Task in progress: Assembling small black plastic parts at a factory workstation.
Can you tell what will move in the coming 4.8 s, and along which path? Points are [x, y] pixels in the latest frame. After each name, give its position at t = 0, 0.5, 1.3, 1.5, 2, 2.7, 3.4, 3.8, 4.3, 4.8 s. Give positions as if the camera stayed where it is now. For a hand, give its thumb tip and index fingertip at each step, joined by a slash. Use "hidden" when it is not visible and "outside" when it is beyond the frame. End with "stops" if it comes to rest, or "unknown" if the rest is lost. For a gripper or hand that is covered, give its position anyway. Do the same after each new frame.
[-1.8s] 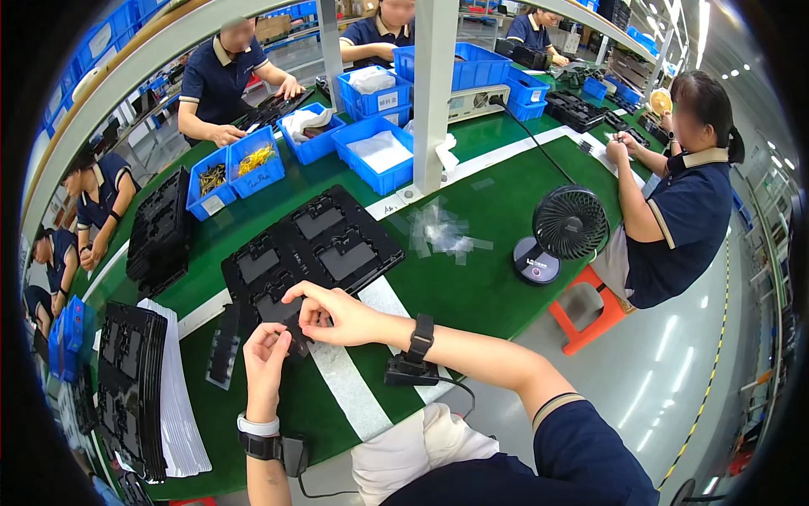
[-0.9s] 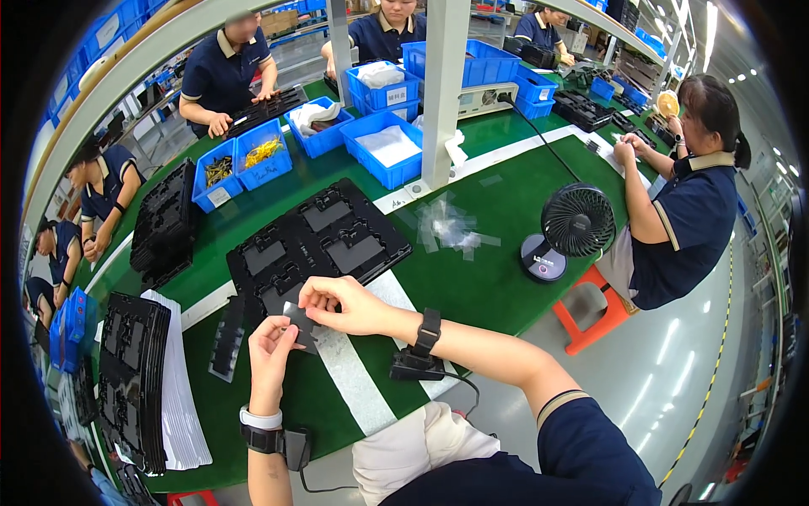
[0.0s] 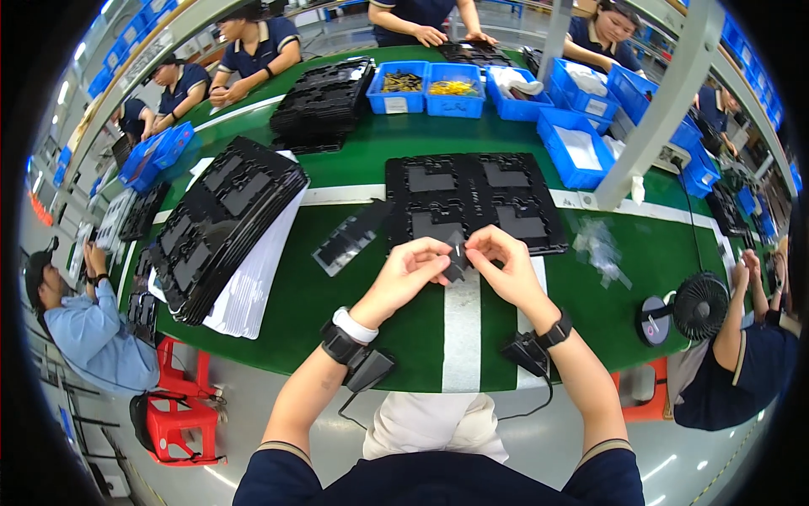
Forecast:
small flat black plastic part: [456, 259] [461, 270] [456, 292] stops
stack of black plastic trays: [225, 221] [225, 221] [225, 221] [225, 221] [225, 215] [224, 241] [221, 257] [220, 262] [325, 170] [407, 186]
left hand: [447, 260]/[451, 254] [457, 263]/[461, 258] [462, 288]/[465, 271] [341, 289]/[342, 274] [198, 292]/[187, 280] [171, 313]/[202, 313] [175, 335]/[191, 319] [161, 341]/[173, 324] [220, 238]/[239, 222] [321, 216]/[337, 211]
right hand: [469, 253]/[469, 246] [468, 259]/[471, 255] [597, 220]/[601, 216] [597, 216]/[600, 210] [596, 210]/[597, 205] [596, 205]/[596, 202] [594, 203]/[591, 201] [591, 201]/[588, 199] [576, 207]/[575, 205] [572, 214]/[572, 210]

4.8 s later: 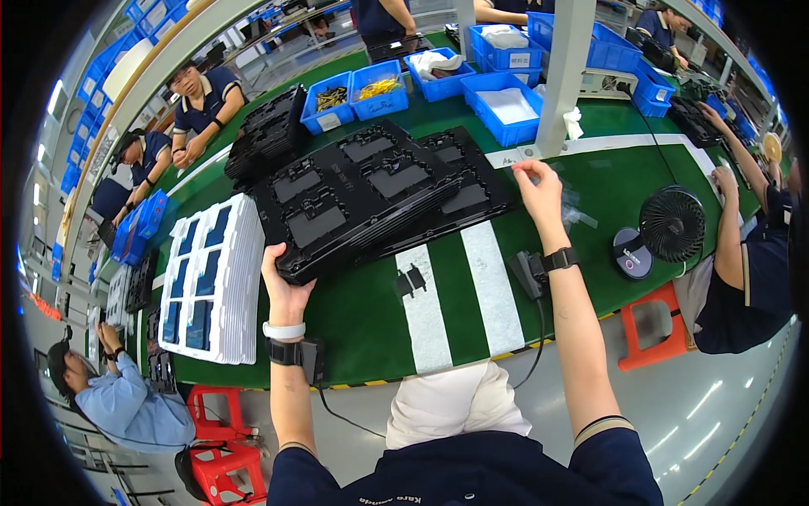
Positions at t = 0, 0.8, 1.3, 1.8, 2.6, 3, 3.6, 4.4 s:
stack of black plastic trays: [351, 194] [370, 191] [375, 190] stops
left hand: [278, 244]/[293, 235] [310, 250]/[319, 248] [311, 249]/[321, 242] [313, 248]/[322, 243] [307, 246]/[316, 243] [309, 247]/[321, 244] stops
right hand: [516, 170]/[515, 167] [495, 175]/[495, 172] stops

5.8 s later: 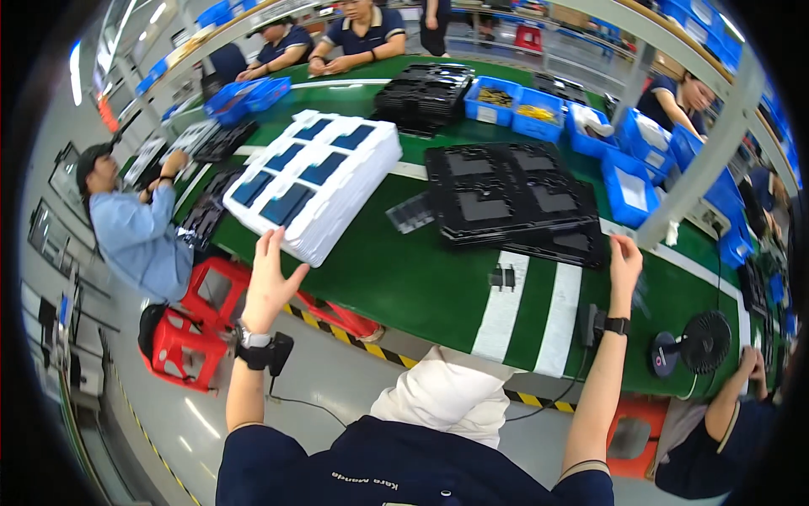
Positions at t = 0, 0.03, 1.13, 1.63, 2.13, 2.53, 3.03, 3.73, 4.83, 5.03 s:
stack of white trays with blue panels: [310, 177] [308, 178] [299, 189] [299, 189] [295, 179] [293, 177] [298, 176] [306, 172] [309, 171] [338, 167]
left hand: [289, 262]/[267, 225] [292, 260]/[268, 223] [308, 257]/[280, 249] [313, 250]/[282, 249] [292, 237]/[262, 233] [289, 232]/[262, 230] [262, 216]/[264, 213] [301, 211]/[279, 224] [291, 213]/[282, 219] [288, 210]/[258, 203]
right hand: [610, 237]/[609, 236] [611, 238]/[610, 237] [625, 235]/[623, 232] [627, 231]/[625, 227] [620, 233]/[618, 230] [617, 235]/[615, 232] [617, 238]/[615, 236] [614, 238]/[613, 235] [609, 238]/[608, 236] [607, 239]/[607, 236]

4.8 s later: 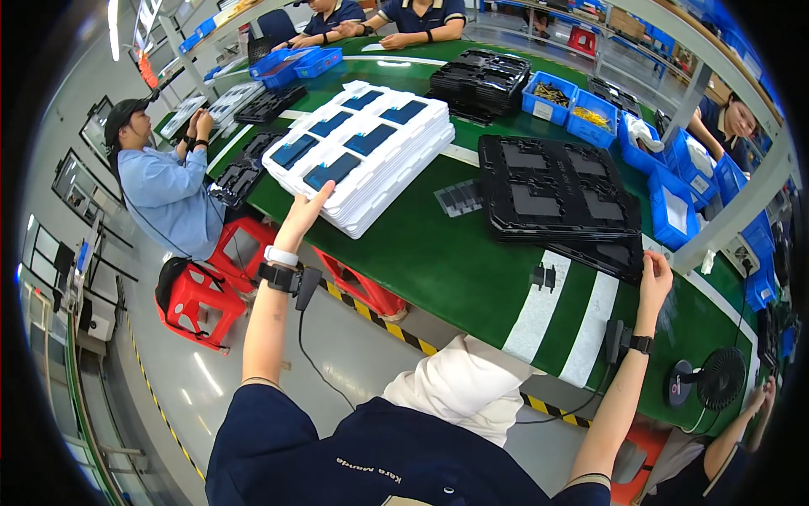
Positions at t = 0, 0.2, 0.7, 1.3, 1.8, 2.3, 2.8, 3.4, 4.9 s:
left hand: [330, 184]/[319, 189] [327, 180]/[295, 170] [484, 247]/[498, 238] [516, 204]/[497, 157] [486, 174]/[477, 147] [494, 178]/[478, 147] [493, 179]/[478, 147] [477, 166]/[471, 142] [509, 198]/[494, 158]
right hand: [646, 256]/[646, 253] [645, 256]/[645, 253] [644, 257]/[643, 252] [637, 250]/[640, 243] [614, 234]/[626, 221] [614, 232]/[628, 221] [612, 233]/[625, 219] [612, 235]/[626, 222] [624, 253]/[638, 235]

